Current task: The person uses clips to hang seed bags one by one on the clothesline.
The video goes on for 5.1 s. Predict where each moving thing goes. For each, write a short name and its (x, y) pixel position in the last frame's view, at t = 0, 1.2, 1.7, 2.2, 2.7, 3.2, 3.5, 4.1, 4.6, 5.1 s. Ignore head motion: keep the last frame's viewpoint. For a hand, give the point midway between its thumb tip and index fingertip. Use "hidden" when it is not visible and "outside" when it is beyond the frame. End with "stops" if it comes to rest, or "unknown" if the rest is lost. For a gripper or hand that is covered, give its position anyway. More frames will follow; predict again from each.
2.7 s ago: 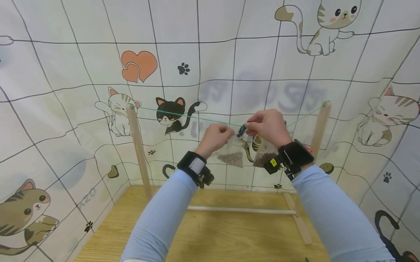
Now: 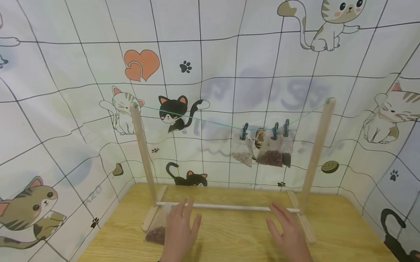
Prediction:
dark green clip: hidden hidden hidden hidden (252, 251) (247, 252) (246, 248) (235, 237) stops
left hand: (198, 208) (241, 237) (241, 236) (239, 235) (242, 237) (239, 238) (238, 238) (236, 238) (235, 237) (225, 227)

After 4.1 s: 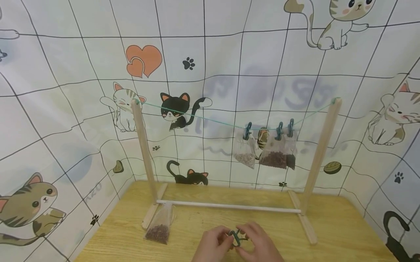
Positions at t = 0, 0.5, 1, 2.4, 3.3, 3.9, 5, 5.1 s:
clear bag of reddish-brown seeds: (159, 226) (159, 226) (159, 226) (164, 217) (180, 222) (199, 175) (206, 144) (206, 144)
dark green clip: (236, 238) (237, 238) (238, 237) (244, 234) (245, 216) (238, 151) (217, 118) (218, 117)
left hand: (237, 238) (237, 237) (226, 227) (167, 215) (182, 214) (202, 167) (210, 131) (210, 129)
right hand: (238, 238) (240, 235) (243, 233) (247, 231) (249, 211) (244, 148) (224, 113) (225, 113)

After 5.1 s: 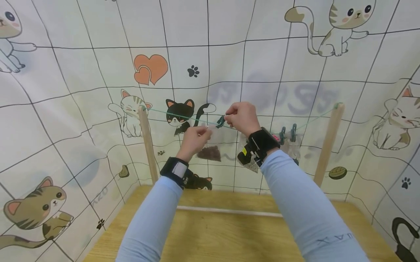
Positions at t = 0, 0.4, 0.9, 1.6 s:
dark green clip: (221, 122) (218, 125) (216, 129) (215, 131)
left hand: (214, 134) (214, 130) (213, 136) (207, 141)
right hand: (228, 118) (224, 120) (223, 122) (277, 137)

